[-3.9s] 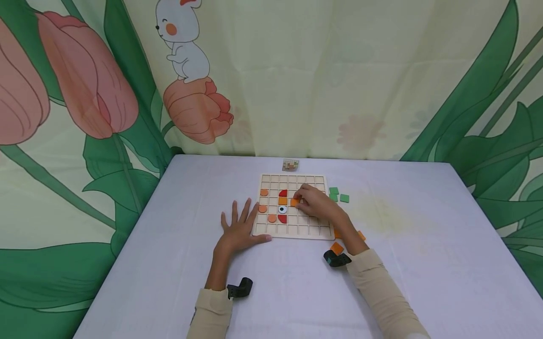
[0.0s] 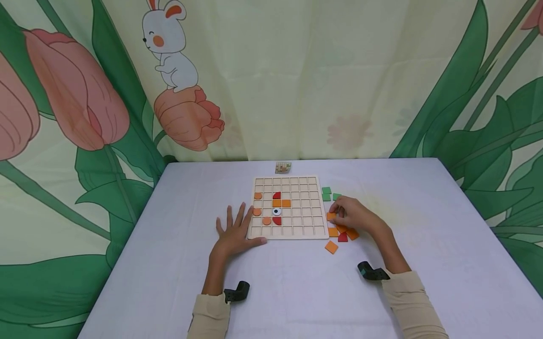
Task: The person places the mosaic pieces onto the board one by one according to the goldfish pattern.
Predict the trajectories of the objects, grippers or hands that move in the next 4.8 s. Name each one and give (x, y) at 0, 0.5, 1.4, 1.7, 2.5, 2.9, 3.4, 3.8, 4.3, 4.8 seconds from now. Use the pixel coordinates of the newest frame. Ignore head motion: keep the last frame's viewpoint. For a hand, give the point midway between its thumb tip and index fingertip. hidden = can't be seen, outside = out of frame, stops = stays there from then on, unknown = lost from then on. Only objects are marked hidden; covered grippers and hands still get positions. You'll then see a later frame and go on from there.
orange square tile: (331, 217) (332, 214) (320, 213) (315, 214) (295, 213) (288, 212) stops
right hand: (334, 218) (335, 217) (323, 216) (317, 216) (296, 215) (289, 213) (288, 213) (288, 214) (290, 214) (303, 217)

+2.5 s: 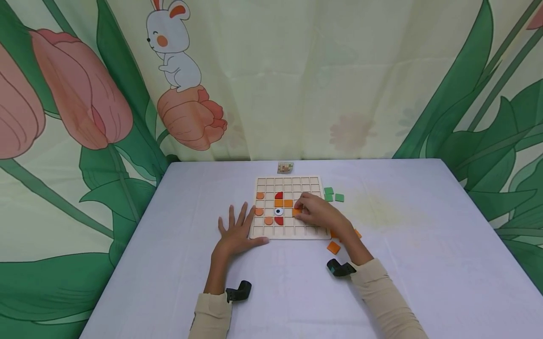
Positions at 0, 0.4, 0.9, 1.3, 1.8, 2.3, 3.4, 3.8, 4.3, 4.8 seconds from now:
right hand: (298, 215) (291, 213) (290, 213) (290, 214) (292, 214) (305, 217) (331, 241) (334, 248) stops

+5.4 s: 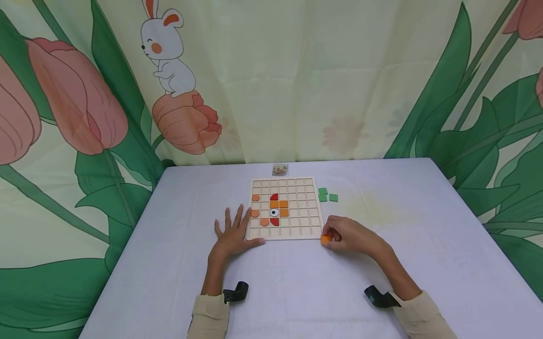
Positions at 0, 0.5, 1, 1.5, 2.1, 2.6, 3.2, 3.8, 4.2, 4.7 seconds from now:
orange square tile: (326, 240) (312, 234) (298, 227) (287, 223) stops
right hand: (328, 243) (315, 237) (299, 229) (288, 224) (286, 223) (286, 224) (301, 221) (324, 222) (330, 231) (332, 228)

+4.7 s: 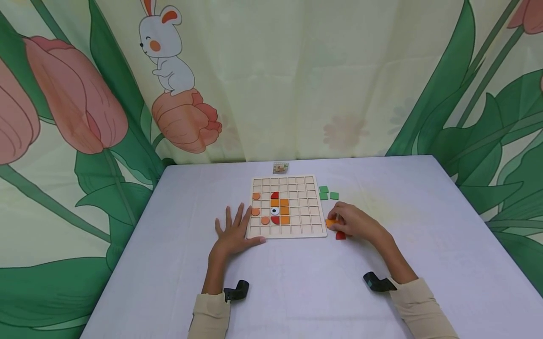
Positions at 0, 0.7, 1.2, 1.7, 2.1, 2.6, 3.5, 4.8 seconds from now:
orange square tile: (330, 223) (326, 214) (313, 211) (303, 208) (297, 205) stops
right hand: (333, 226) (329, 216) (315, 212) (305, 210) (298, 206) (295, 204) (314, 206) (343, 225)

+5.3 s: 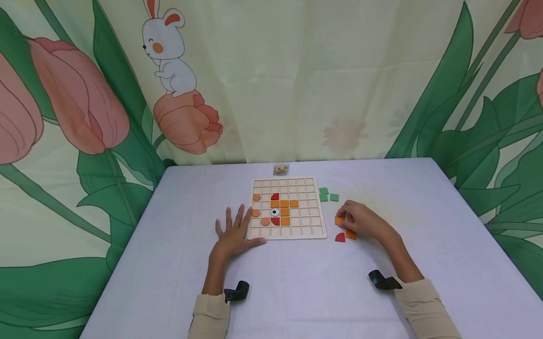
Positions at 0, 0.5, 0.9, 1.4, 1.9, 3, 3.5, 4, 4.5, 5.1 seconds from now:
orange square tile: (339, 220) (333, 216) (318, 213) (303, 213) (296, 212) stops
right hand: (342, 224) (335, 219) (320, 216) (305, 216) (297, 215) (307, 214) (326, 222) (342, 231) (350, 236) (352, 234)

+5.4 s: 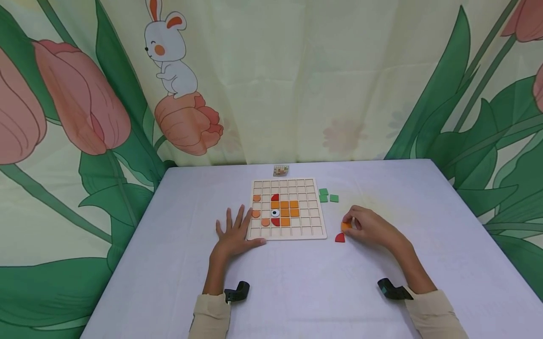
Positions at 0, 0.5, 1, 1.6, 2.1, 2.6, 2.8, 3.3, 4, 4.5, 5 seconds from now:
orange square tile: (346, 227) (329, 222) (313, 222) (300, 222) (297, 221) stops
right hand: (349, 229) (331, 226) (314, 226) (301, 225) (296, 224) (296, 224) (297, 223) (311, 209) (325, 202) stops

